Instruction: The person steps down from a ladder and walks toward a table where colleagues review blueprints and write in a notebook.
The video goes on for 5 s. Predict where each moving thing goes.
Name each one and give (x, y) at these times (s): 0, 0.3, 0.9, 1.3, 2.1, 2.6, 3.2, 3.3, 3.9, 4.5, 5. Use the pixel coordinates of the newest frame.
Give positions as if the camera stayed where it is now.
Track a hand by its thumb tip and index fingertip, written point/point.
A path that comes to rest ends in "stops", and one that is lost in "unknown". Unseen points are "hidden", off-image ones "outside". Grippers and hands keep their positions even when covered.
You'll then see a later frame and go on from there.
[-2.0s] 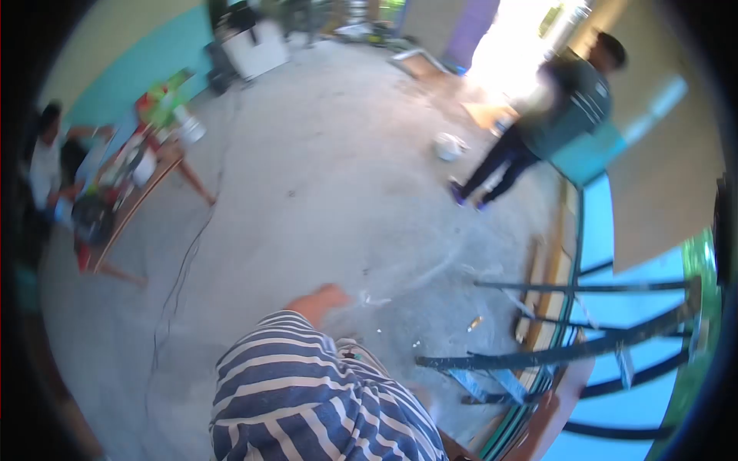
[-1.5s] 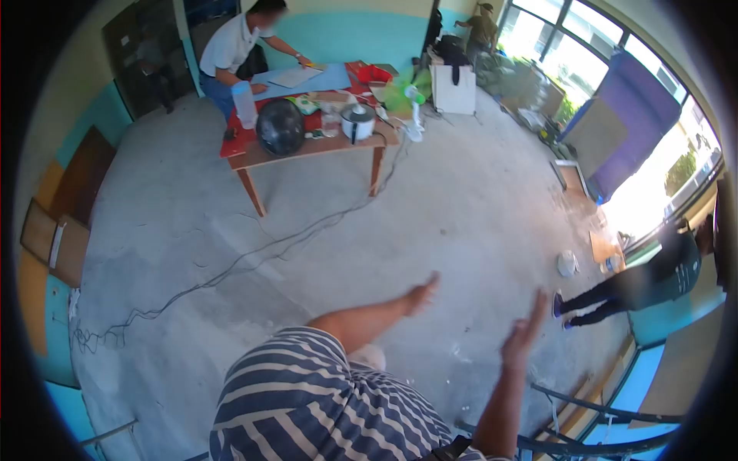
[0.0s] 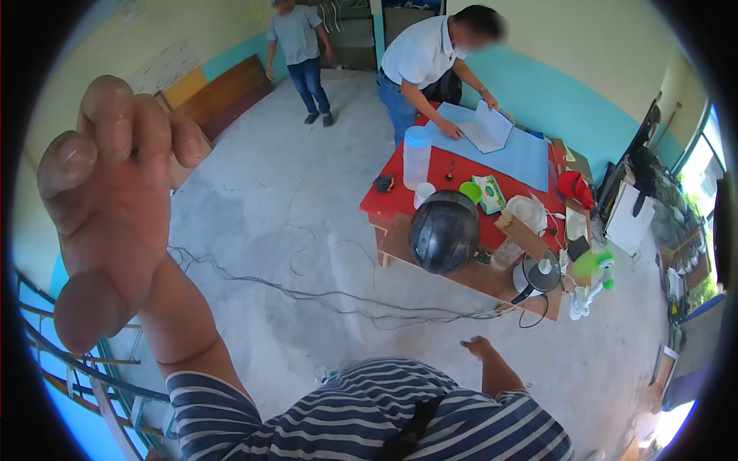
left hand: (86, 374)/(76, 159) (79, 297)/(59, 194) (52, 280)/(39, 238) (85, 249)/(78, 212) (310, 328)/(305, 326) (349, 218)/(339, 214) (387, 199)/(372, 195) (387, 197)/(372, 195) (386, 195)/(370, 195) (385, 200)/(368, 188) (385, 198)/(365, 189)
right hand: (460, 344)/(471, 341) (462, 365)/(472, 375) (422, 360)/(437, 358) (430, 372)/(440, 378) (482, 308)/(483, 313) (478, 263)/(485, 281) (485, 259)/(493, 278) stops

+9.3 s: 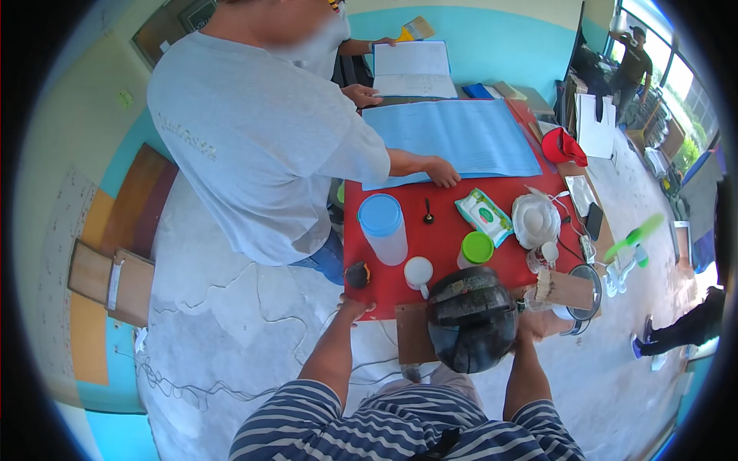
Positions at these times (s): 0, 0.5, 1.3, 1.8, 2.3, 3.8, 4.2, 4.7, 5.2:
left hand: (374, 306)/(342, 297) (374, 305)/(343, 297) (375, 305)/(342, 297) (376, 305)/(344, 293) (374, 306)/(342, 298) (396, 372)/(364, 374) (400, 380)/(369, 384) (401, 385)/(370, 389) (376, 399)/(348, 403)
right hand: (526, 310)/(533, 314) (525, 312)/(531, 317) (525, 313)/(530, 318) (526, 313)/(531, 318) (525, 314)/(528, 318) (530, 333)/(530, 335) (538, 339)/(536, 341) (533, 343)/(530, 346) (527, 352)/(528, 350)

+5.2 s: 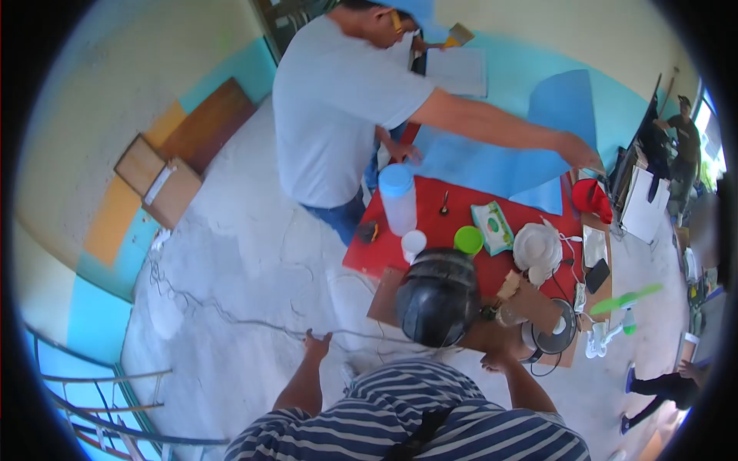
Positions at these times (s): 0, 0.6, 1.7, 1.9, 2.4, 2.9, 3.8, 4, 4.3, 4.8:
left hand: (332, 334)/(309, 329) (249, 359)/(237, 361) (218, 233)/(215, 240) (225, 187)/(222, 193) (259, 107)/(267, 100) (284, 95)/(290, 83) (284, 115)/(284, 116) (291, 111)/(290, 113) (282, 120)/(283, 121) (284, 118)/(285, 119)
right hand: (482, 362)/(485, 362) (412, 375)/(418, 378) (314, 269)/(314, 271) (294, 231)/(297, 236) (277, 102)/(271, 105) (298, 82)/(289, 83) (293, 159)/(288, 170) (302, 138)/(304, 148) (295, 159)/(293, 169) (298, 156)/(294, 166)

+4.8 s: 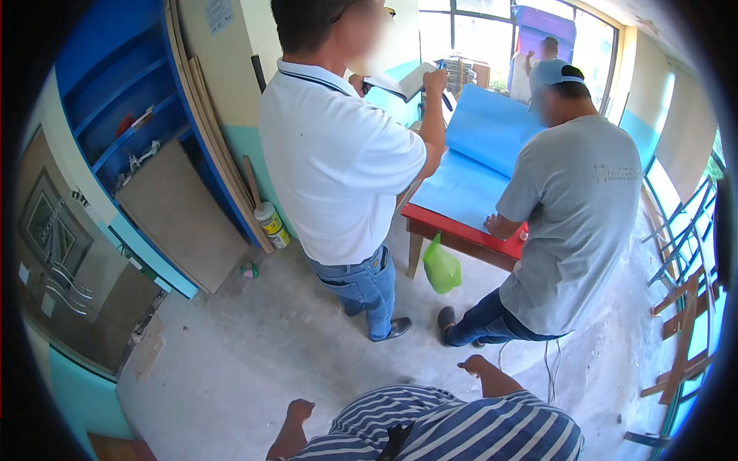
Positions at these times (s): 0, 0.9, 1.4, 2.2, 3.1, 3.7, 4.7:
right hand: (456, 366)/(470, 371) (460, 373)/(472, 378) (458, 373)/(470, 376) (457, 366)/(467, 372) (459, 373)/(468, 377) (464, 375)/(470, 376) (472, 383)/(466, 381)

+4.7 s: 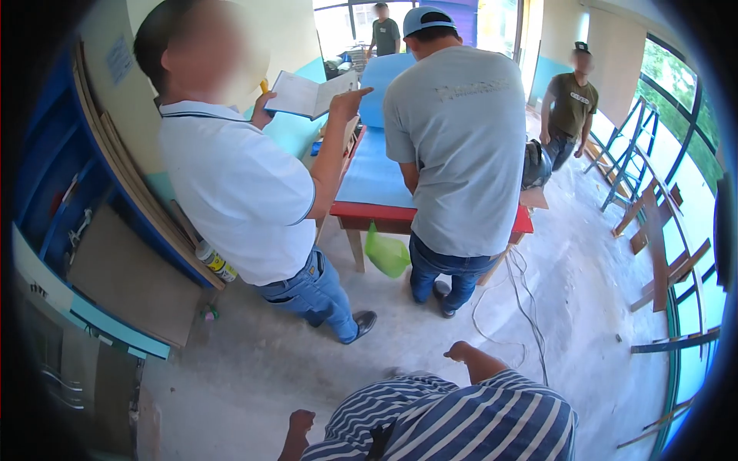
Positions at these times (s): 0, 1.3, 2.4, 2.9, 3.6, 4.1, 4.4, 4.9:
left hand: (314, 418)/(309, 422) (307, 412)/(307, 412) (302, 408)/(301, 408) (304, 406)/(303, 408) (315, 403)/(310, 406) (320, 401)/(318, 405) (319, 402)/(317, 405) (317, 410)/(315, 413)
right hand: (451, 356)/(445, 355) (447, 358)/(457, 359) (459, 368)/(463, 369) (457, 374)/(467, 376) (466, 358)/(474, 357) (517, 327)/(523, 331) (470, 348)/(479, 351) (455, 339)/(466, 345)

